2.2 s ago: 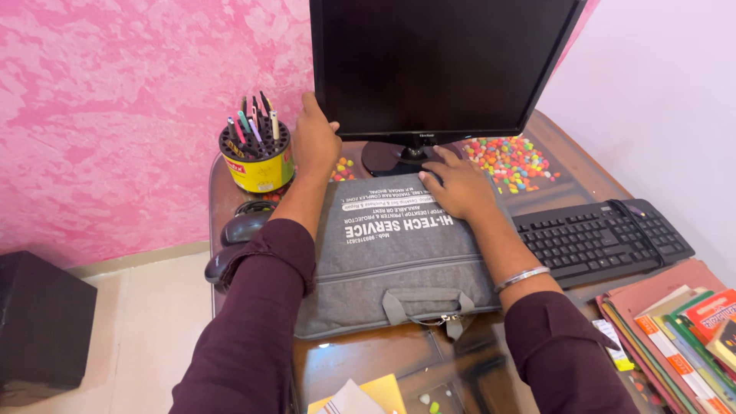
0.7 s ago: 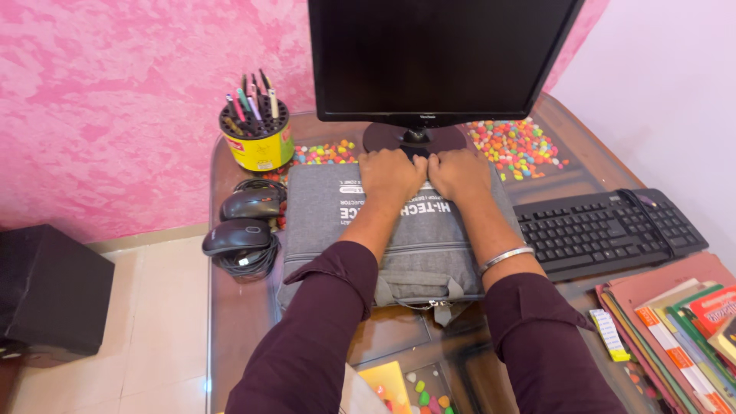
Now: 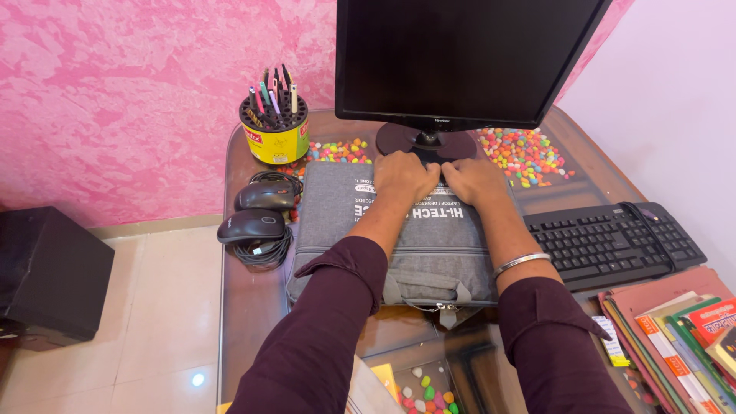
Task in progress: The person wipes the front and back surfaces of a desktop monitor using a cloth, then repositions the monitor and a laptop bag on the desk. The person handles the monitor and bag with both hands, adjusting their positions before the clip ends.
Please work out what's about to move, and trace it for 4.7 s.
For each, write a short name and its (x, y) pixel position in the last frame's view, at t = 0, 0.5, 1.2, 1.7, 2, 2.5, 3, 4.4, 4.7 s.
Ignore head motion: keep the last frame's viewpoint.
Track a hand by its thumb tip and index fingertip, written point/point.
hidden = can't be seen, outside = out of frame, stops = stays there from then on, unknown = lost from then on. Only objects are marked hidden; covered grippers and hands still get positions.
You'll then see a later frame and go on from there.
black desktop monitor: (458, 64) (457, 71) (461, 62) (460, 60) (458, 60) (452, 70) (452, 61) (459, 92) (459, 92)
white striped cloth: (368, 393) (368, 393) (368, 393) (368, 393) (368, 393) (368, 393) (368, 393) outside outside
left hand: (433, 164)/(411, 177) (434, 166)/(413, 177) (392, 126)/(376, 98) (388, 125)/(425, 105) (382, 123)/(425, 118) (384, 119)/(430, 117) (383, 132)/(422, 117) outside/(408, 383) outside
right hand: (448, 165)/(451, 171) (452, 165)/(453, 165) (446, 163)/(448, 153) (443, 170)/(445, 143) (445, 172)/(447, 149) (445, 176)/(448, 155) (445, 176)/(450, 156) (518, 333)/(553, 299) (484, 348)/(502, 311)

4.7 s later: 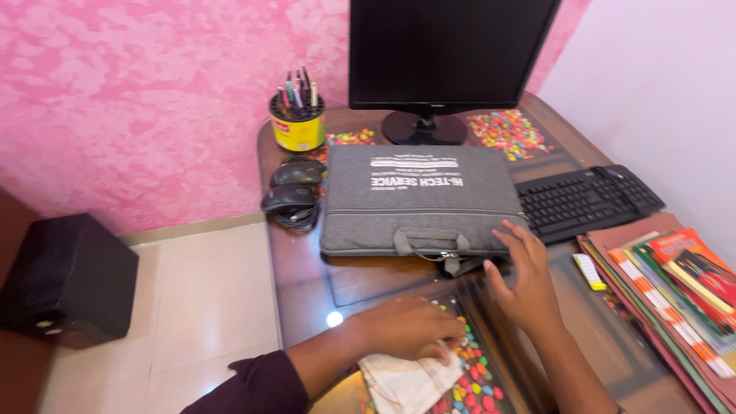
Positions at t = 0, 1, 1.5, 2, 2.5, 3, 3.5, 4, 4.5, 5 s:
gray laptop bag: (420, 199) (423, 205) (420, 210) (422, 206) (429, 218) (434, 215) (450, 210) (539, 287) (591, 397) (563, 375)
white striped cloth: (408, 378) (403, 359) stops
left hand: (449, 364)/(453, 341) (344, 205)/(321, 209) (347, 214)/(321, 204) (370, 220)/(345, 200) (361, 214)/(323, 205) (362, 220)/(328, 207) (367, 223)/(341, 203) (439, 268)/(427, 235) (504, 336)/(522, 312) (512, 284)/(510, 241)
right hand: (488, 265)/(500, 233) (555, 239)/(542, 241) (548, 243)/(545, 245) (544, 239)/(538, 239) (546, 241)/(529, 255) (545, 249)/(532, 234) (570, 258)/(554, 231) (670, 402)/(660, 361) outside outside

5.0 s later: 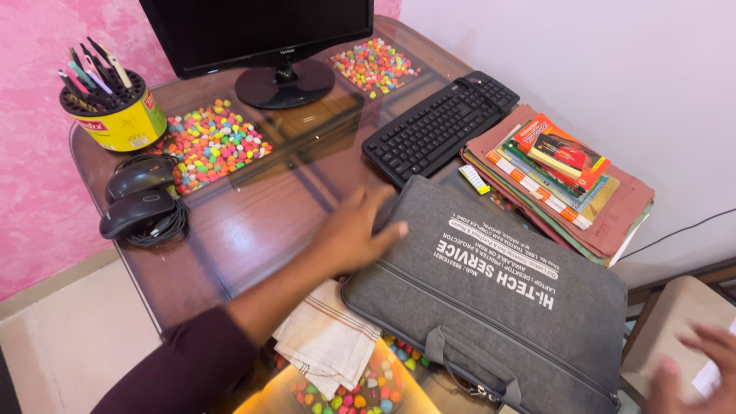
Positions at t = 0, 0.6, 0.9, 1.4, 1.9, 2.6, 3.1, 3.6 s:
black keyboard: (440, 128) (439, 119) (422, 116) (375, 129) (335, 140) (331, 145) (326, 139) (316, 145)
left hand: (402, 232)/(390, 190) (407, 174)/(370, 134) (385, 167)/(352, 127) (326, 182)/(302, 142) (298, 198)/(279, 166) (287, 215)/(263, 166) (275, 212)/(249, 159) (382, 234)/(364, 232)
right hand: (647, 348)/(671, 328) (452, 133)/(460, 150) (442, 136)/(443, 148) (404, 151)/(401, 154) (379, 189)/(376, 168) (380, 192)/(376, 171) (381, 185)/(376, 164) (502, 242)/(525, 205)

